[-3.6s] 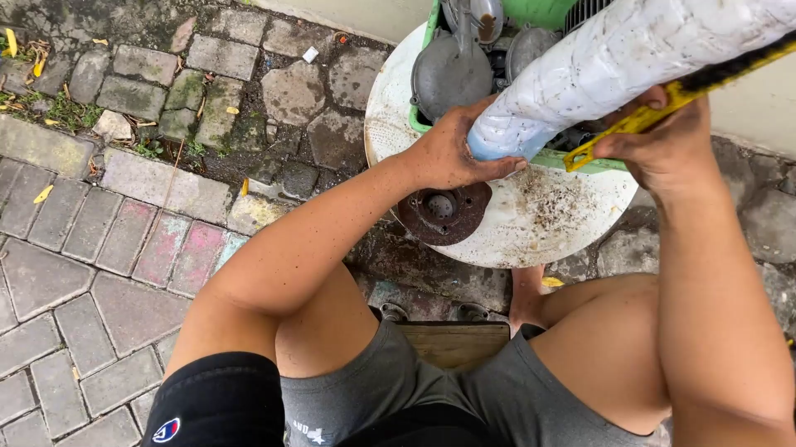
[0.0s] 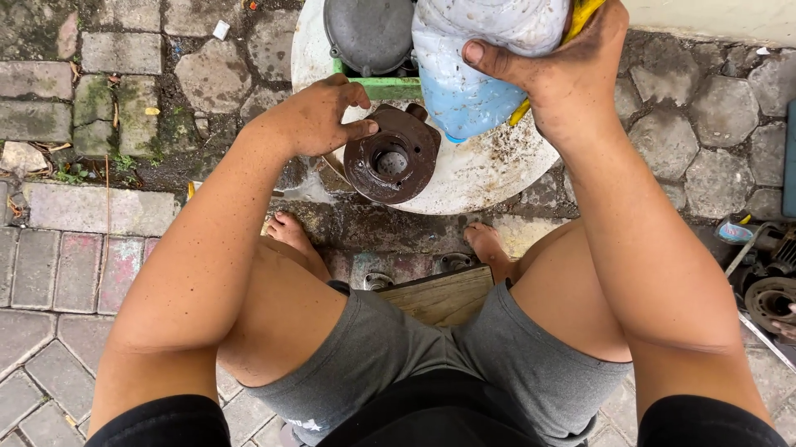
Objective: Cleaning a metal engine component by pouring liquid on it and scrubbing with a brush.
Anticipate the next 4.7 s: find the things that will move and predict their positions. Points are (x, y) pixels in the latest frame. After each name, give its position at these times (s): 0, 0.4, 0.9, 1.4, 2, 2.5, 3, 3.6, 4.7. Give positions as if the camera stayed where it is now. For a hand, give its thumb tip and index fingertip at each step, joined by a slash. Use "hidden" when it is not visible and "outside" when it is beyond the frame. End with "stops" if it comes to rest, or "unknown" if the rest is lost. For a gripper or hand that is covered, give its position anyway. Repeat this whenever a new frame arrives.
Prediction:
crumpled plastic bottle with blue cap: (488, 43) (464, 6) outside outside outside outside outside outside outside
yellow scrub brush: (577, 25) outside outside outside outside outside outside outside outside
left hand: (374, 126)/(367, 109) (379, 146)/(373, 115) stops
right hand: (465, 44)/outside (447, 19)/outside (414, 5)/outside (400, 28)/outside (408, 30)/outside (404, 30)/outside (417, 26)/outside (415, 26)/outside (416, 53)/outside

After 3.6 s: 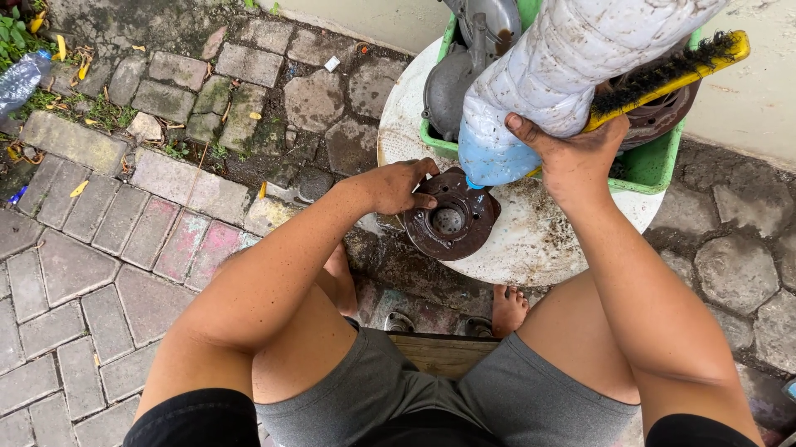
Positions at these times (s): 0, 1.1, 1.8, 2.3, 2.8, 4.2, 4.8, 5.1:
crumpled plastic bottle with blue cap: (566, 62) (555, 82) (521, 100) (522, 103) (554, 113) (572, 109) (639, 89) (736, 150)
yellow scrub brush: (634, 103) (629, 119) (601, 126) (608, 126) (681, 120) (500, 192) (683, 144) (753, 229)
small rusty engine cylinder: (450, 217) (449, 222) (449, 240) stops
left hand: (436, 204)/(434, 178) (437, 205)/(434, 179) (493, 222)/(488, 180) (492, 220)/(484, 181) (492, 201)/(487, 151) (456, 195)/(448, 133) (457, 199)/(463, 149) (463, 183)/(464, 150)
right hand: (505, 117)/(574, 85) (501, 142)/(560, 104) (488, 173)/(532, 123) (491, 172)/(535, 127) (494, 172)/(536, 130) (484, 165)/(533, 117) (590, 117)/(639, 118) (732, 158)/(747, 140)

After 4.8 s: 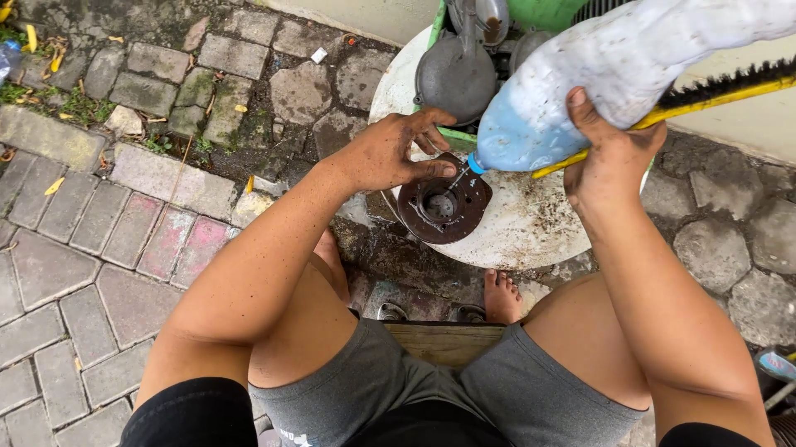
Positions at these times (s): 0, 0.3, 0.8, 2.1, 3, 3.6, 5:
crumpled plastic bottle with blue cap: (622, 68) (711, 128) (598, 230) (570, 208) stops
yellow scrub brush: (665, 114) (730, 194) (578, 259) (546, 253) (521, 299) (520, 295) (553, 286)
small rusty engine cylinder: (443, 204) (443, 204) (423, 227) (440, 212) (439, 193) stops
left hand: (452, 175)/(456, 127) (456, 162)/(456, 130) (430, 183)/(423, 158) (431, 197)/(439, 160) (425, 196)/(434, 162) stops
right hand: (579, 90)/(623, 93) (711, 125)/(723, 111) (569, 214)/(575, 248) (525, 235)/(527, 245) (527, 271)/(534, 269) (534, 277)/(542, 275) (533, 280)/(540, 280)

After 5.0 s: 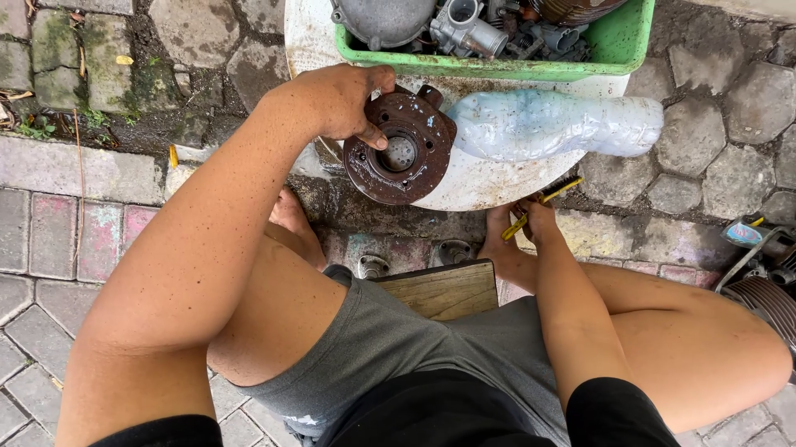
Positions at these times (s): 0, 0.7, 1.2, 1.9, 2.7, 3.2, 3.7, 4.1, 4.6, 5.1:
yellow scrub brush: (542, 204) (544, 210) (542, 212) (549, 213) (716, 10) (523, 102) (510, 130) (517, 139) (484, 153) (456, 122)
left hand: (383, 149)/(388, 94) (384, 150)/(390, 92) (381, 150)/(387, 92) (384, 150)/(388, 94) (393, 145)/(402, 78) (400, 131)/(390, 85) (401, 131)/(393, 88) (402, 135)/(395, 89) (400, 134)/(389, 92) (401, 134)/(390, 100)
right hand: (520, 201)/(527, 200) (526, 198)/(526, 199) (526, 209)/(526, 201) (533, 202)/(541, 206) (641, 23)/(669, 35) (533, 118)/(513, 90) (524, 148)/(503, 117) (533, 158)/(517, 125) (504, 176)/(488, 162) (485, 152)/(468, 148)

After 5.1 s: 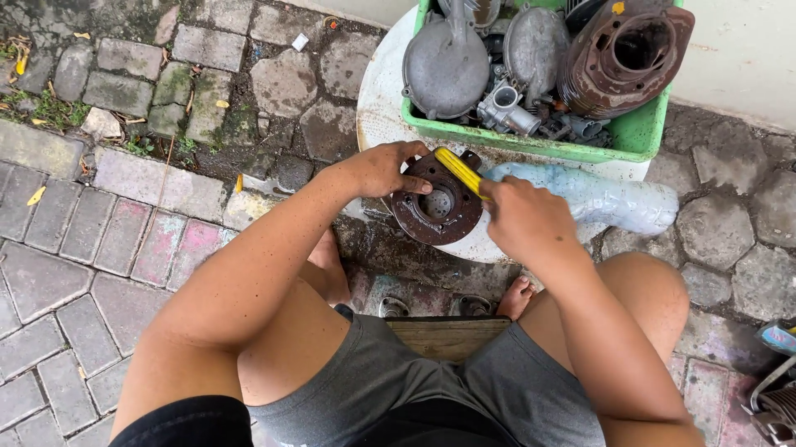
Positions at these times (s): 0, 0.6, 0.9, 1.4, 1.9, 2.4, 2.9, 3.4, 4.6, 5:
yellow scrub brush: (478, 186) (479, 179) (487, 178) (497, 169) (507, 176) (500, 209) (515, 222) (461, 230) (477, 234) (463, 241)
left hand: (433, 190)/(428, 164) (430, 185)/(426, 164) (434, 183)/(418, 166) (428, 196)/(423, 158) (431, 194)/(426, 154) (416, 237)/(422, 156) (416, 243)/(414, 170) (416, 257)/(415, 175) (395, 246)/(393, 185) (392, 244)/(411, 155)
right hand: (499, 212)/(485, 208) (499, 205)/(486, 203) (509, 195)/(496, 182) (516, 189)/(499, 185) (525, 193)/(510, 183) (528, 237)/(507, 219) (527, 236)/(512, 236) (487, 252)/(470, 239) (503, 251)/(484, 237) (496, 270)/(475, 252)

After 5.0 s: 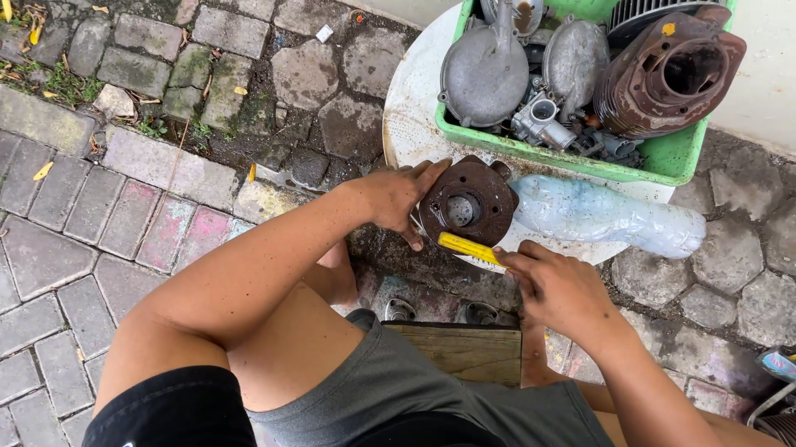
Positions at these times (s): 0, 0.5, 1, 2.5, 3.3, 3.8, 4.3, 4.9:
yellow scrub brush: (493, 256) (487, 257) (476, 193) (514, 185) (515, 226) (532, 217) (509, 226) (519, 226)
small rusty engine cylinder: (468, 205) (464, 212) (455, 216) (462, 209) (490, 214) stops
left hand: (422, 254)/(446, 164) (430, 259)/(455, 160) (426, 257)/(442, 171) (437, 251)/(449, 164) (493, 195)/(497, 160) (482, 187)/(502, 161) (495, 186)/(498, 161) (490, 186)/(506, 159)
right hand: (526, 288)/(504, 267) (523, 284)/(497, 258) (508, 241)/(486, 206) (532, 207)/(523, 198) (543, 275)/(523, 247) (545, 269)/(531, 232) (535, 275)/(511, 235) (546, 273)/(522, 240)

